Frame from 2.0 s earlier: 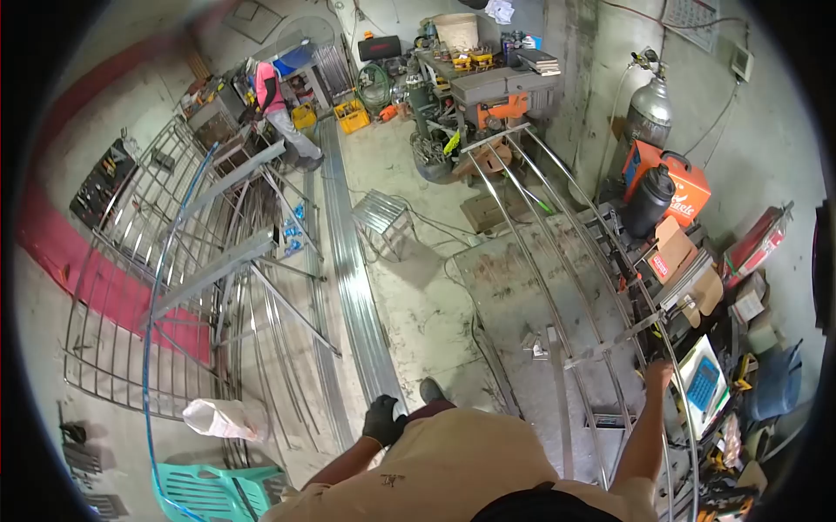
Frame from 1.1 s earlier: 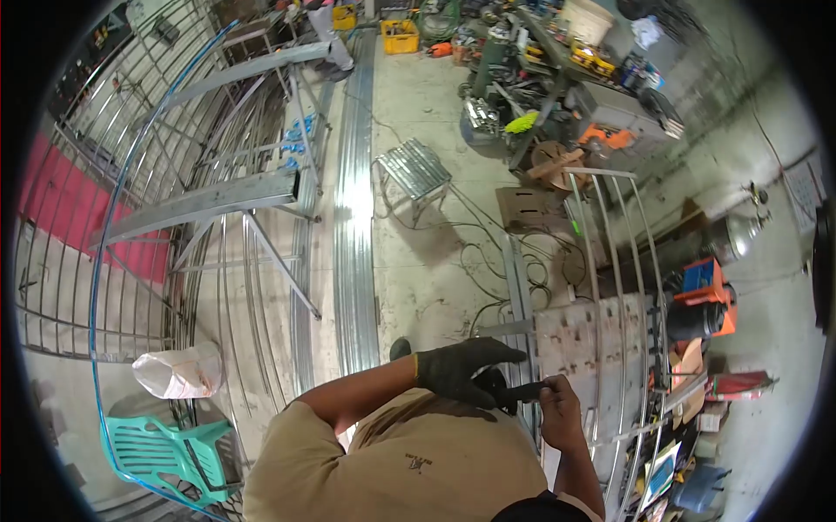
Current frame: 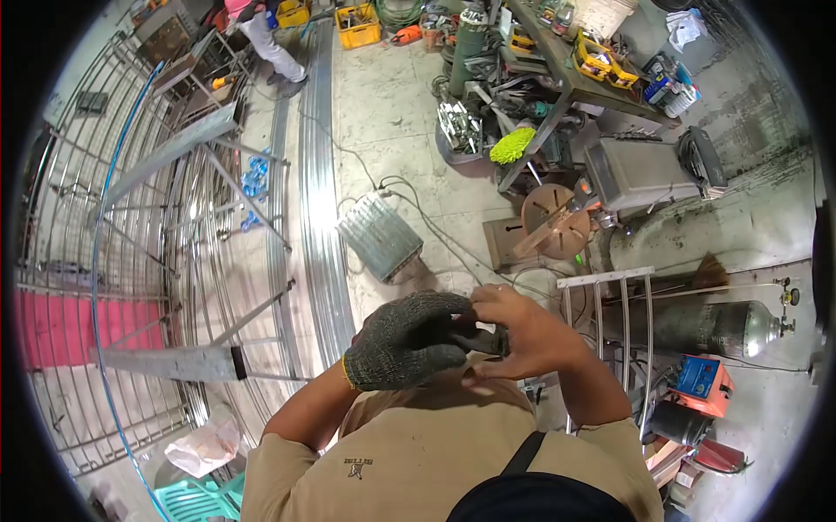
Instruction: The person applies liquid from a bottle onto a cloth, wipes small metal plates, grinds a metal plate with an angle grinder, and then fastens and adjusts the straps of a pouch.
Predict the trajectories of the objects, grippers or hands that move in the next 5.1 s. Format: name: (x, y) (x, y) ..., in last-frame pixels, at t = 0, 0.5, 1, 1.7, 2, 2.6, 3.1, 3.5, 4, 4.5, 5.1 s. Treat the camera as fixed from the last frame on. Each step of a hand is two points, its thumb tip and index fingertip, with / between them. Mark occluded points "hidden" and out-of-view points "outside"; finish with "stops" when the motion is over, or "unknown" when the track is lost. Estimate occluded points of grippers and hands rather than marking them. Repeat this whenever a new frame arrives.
dark work glove used as a cloth: (486, 342) (548, 203) (549, 59) (540, 32) (533, 18) (461, 7) (397, 34) (373, 41) (352, 18) outside (324, 27)
clear glass bottle: hidden (550, 8) (550, 8) (551, 4) (541, 6) (440, 24) (395, 67) (387, 59) (361, 33) (358, 43) (382, 68)
left hand: (462, 354)/(467, 315) (530, 194)/(539, 185) (529, 25)/(526, 10) (556, 4)/outside (539, 5)/outside (452, 14)/(430, 4) (409, 47)/(374, 43) (402, 38)/(371, 36) (374, 13)/(346, 15) (361, 21)/(336, 38) (378, 50)/(355, 63)
right hand: (475, 369)/(464, 330) (565, 211)/(566, 194) (555, 58)/(557, 63) (550, 33)/(553, 35) (538, 19)/(541, 19) (472, 8)/(467, 1) (388, 37)/(376, 36) (375, 45)/(361, 46) (357, 16)/(347, 20) outside (312, 28)/(305, 36)

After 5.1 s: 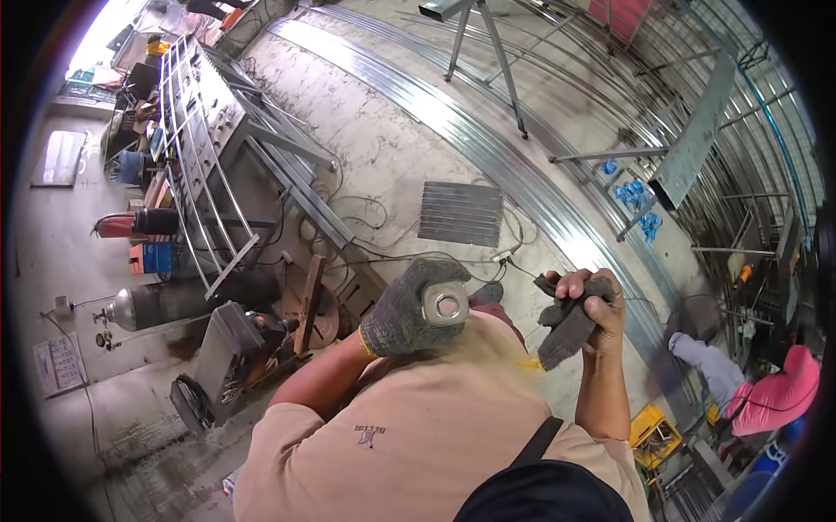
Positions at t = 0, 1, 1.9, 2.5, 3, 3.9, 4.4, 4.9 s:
dark work glove used as a cloth: (570, 320) (363, 249) (465, 329) (468, 324) (386, 253) (234, 152) (270, 51) (267, 1)
clear glass bottle: (444, 304) (313, 217) (390, 244) (390, 246) (324, 230) (199, 200) (247, 83) (243, 13)
left hand: (459, 324)/(459, 273) (328, 238)/(323, 200) (402, 273)/(413, 237) (404, 271)/(416, 235) (334, 248)/(334, 211) (209, 200)/(195, 182) (249, 91)/(249, 73) (245, 18)/(247, 4)
right hand: (587, 305)/(590, 285) (351, 235)/(352, 222) (460, 309)/(466, 296) (463, 305)/(468, 290) (380, 238)/(388, 224) (238, 158)/(238, 153) (270, 48)/(266, 43) (266, 7)/(267, 1)

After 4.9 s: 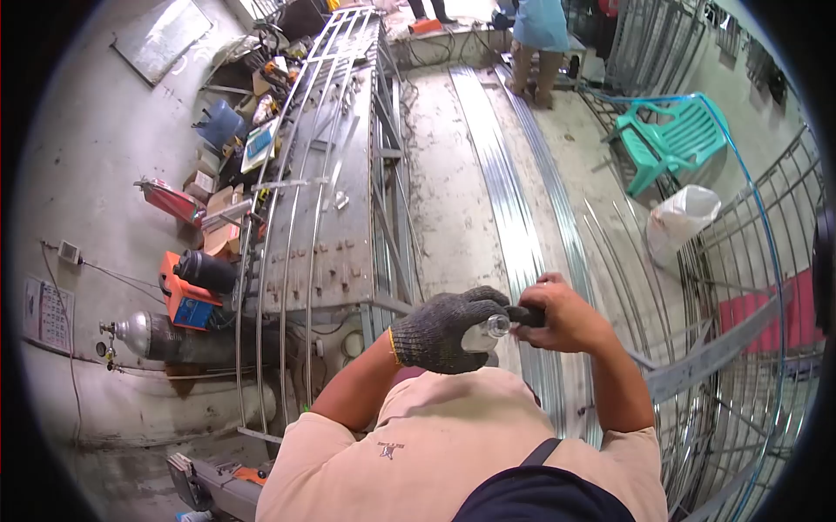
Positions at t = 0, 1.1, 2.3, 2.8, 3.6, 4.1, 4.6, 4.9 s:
dark work glove used as a cloth: (528, 317) (394, 109) (356, 99) (344, 104) (349, 99) (342, 106) (348, 99) (349, 107)
clear glass bottle: (485, 334) (354, 107) (345, 145) (335, 136) (340, 125) (335, 123) (344, 127) (340, 136)
left hand: (480, 355)/(505, 321) (368, 121)/(362, 101) (366, 143)/(347, 142) (356, 142)/(332, 131) (362, 128)/(338, 122) (358, 126)/(332, 116) (363, 128)/(340, 124) (359, 139)/(338, 137)
right hand: (519, 334)/(529, 321) (391, 115)/(393, 114) (358, 90)/(345, 100) (344, 93)/(336, 105) (345, 86)/(330, 107) (345, 93)/(337, 106) (347, 86)/(335, 96) (344, 109)/(345, 115)

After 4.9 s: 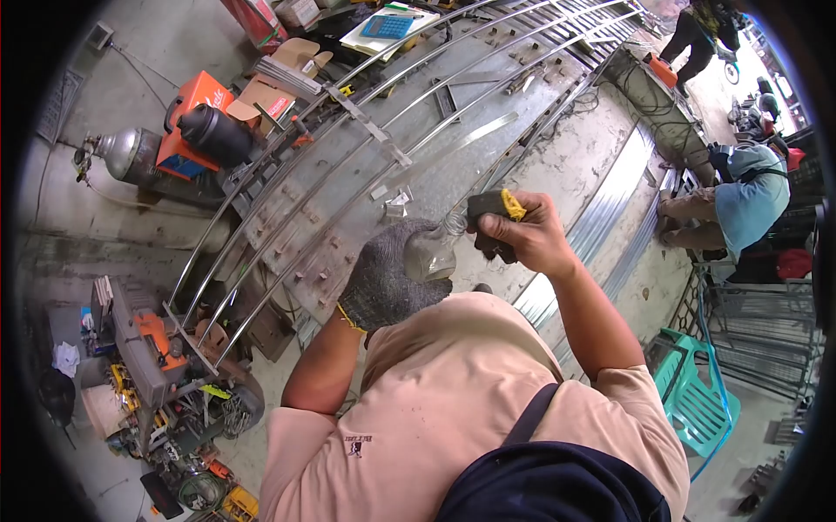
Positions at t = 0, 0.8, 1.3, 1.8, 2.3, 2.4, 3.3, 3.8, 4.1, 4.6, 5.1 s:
dark work glove used as a cloth: (494, 219) (468, 221) (443, 234) (458, 228) (475, 227) (481, 226) (442, 216) (413, 227) (407, 232) (403, 235) (420, 230)
clear glass bottle: (432, 249) (429, 227) (415, 264) (354, 214) stops
small metal plate: hidden hidden hidden hidden hidden hidden (406, 201) (401, 200) (399, 201) (391, 214) (410, 202)
left hand: (450, 283)/(435, 228) (417, 268)/(412, 244) (425, 273)/(410, 243) (371, 217)/(342, 202) (409, 239)/(383, 225) (407, 216)/(383, 212) (401, 212)/(416, 190) (416, 219)/(414, 190) (393, 224)/(409, 197) (400, 228)/(404, 200) (408, 213)/(415, 191)
right hand: (481, 219)/(476, 219) (459, 212)/(455, 218) (440, 231)/(431, 226) (457, 200)/(448, 203) (471, 204)/(463, 205) (475, 206)/(468, 207) (449, 233)/(429, 203) (437, 238)/(408, 209) (429, 251)/(396, 222) (423, 270)/(389, 230) (437, 249)/(409, 221)

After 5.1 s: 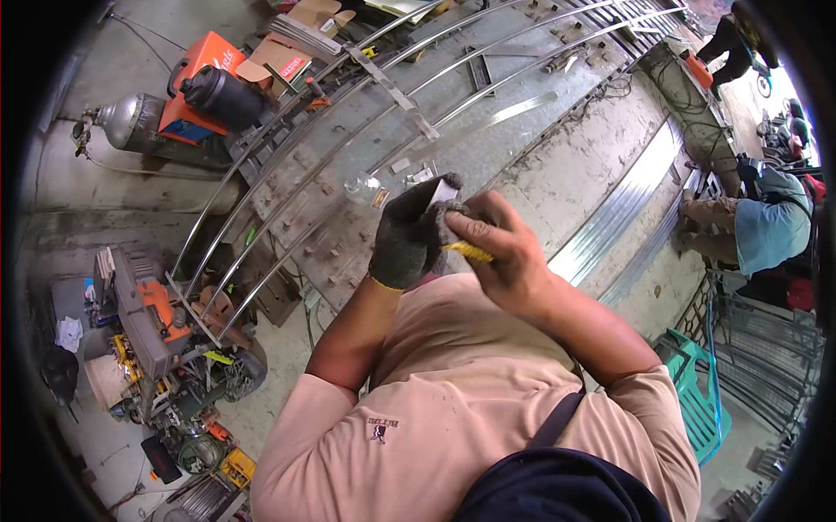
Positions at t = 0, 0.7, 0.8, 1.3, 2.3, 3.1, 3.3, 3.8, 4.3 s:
dark work glove used as a cloth: (453, 228) (546, 235) (557, 236) (547, 222) (458, 189) (460, 182) (460, 182) (450, 183) (463, 183)
small metal plate: (444, 193) (482, 152) stops
left hand: (440, 206)/(450, 178) (453, 158)/(445, 147) (424, 172)/(421, 163) (444, 183)/(447, 178) (449, 205)/(444, 183) (450, 210)/(445, 193) stops
right hand: (471, 250)/(443, 218) (547, 247)/(540, 227) (556, 248)/(549, 228) (545, 233)/(537, 216) (477, 200)/(456, 186) (476, 181)/(452, 181) (477, 183)/(454, 183) (471, 179)/(445, 180) (482, 184)/(456, 181)

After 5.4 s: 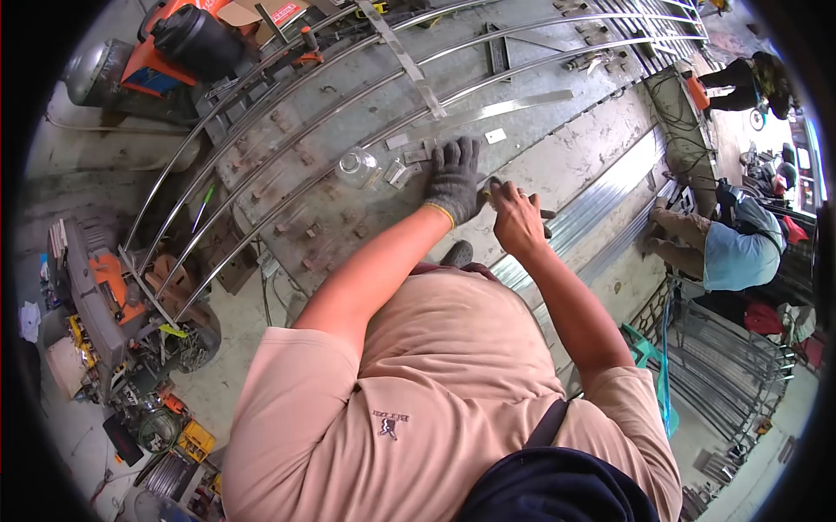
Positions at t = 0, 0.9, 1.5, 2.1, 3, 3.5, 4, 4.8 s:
dark work glove used as a cloth: (496, 197) (531, 195) (513, 193) (466, 177) (461, 172) (482, 169) (497, 189) (469, 169)
left hand: (484, 181)/(474, 143) (438, 160)/(427, 147) (452, 168)/(445, 166) (446, 195)/(449, 171) (446, 196)/(444, 183) (447, 195)/(447, 180) (460, 173)/(463, 161) (445, 200)/(457, 174)
right hand: (502, 208)/(495, 186) (536, 216)/(531, 189) (513, 203)/(510, 202) (475, 187)/(460, 169) (472, 186)/(465, 178) (495, 185)/(477, 165) (508, 206)/(495, 182) (475, 185)/(475, 179)

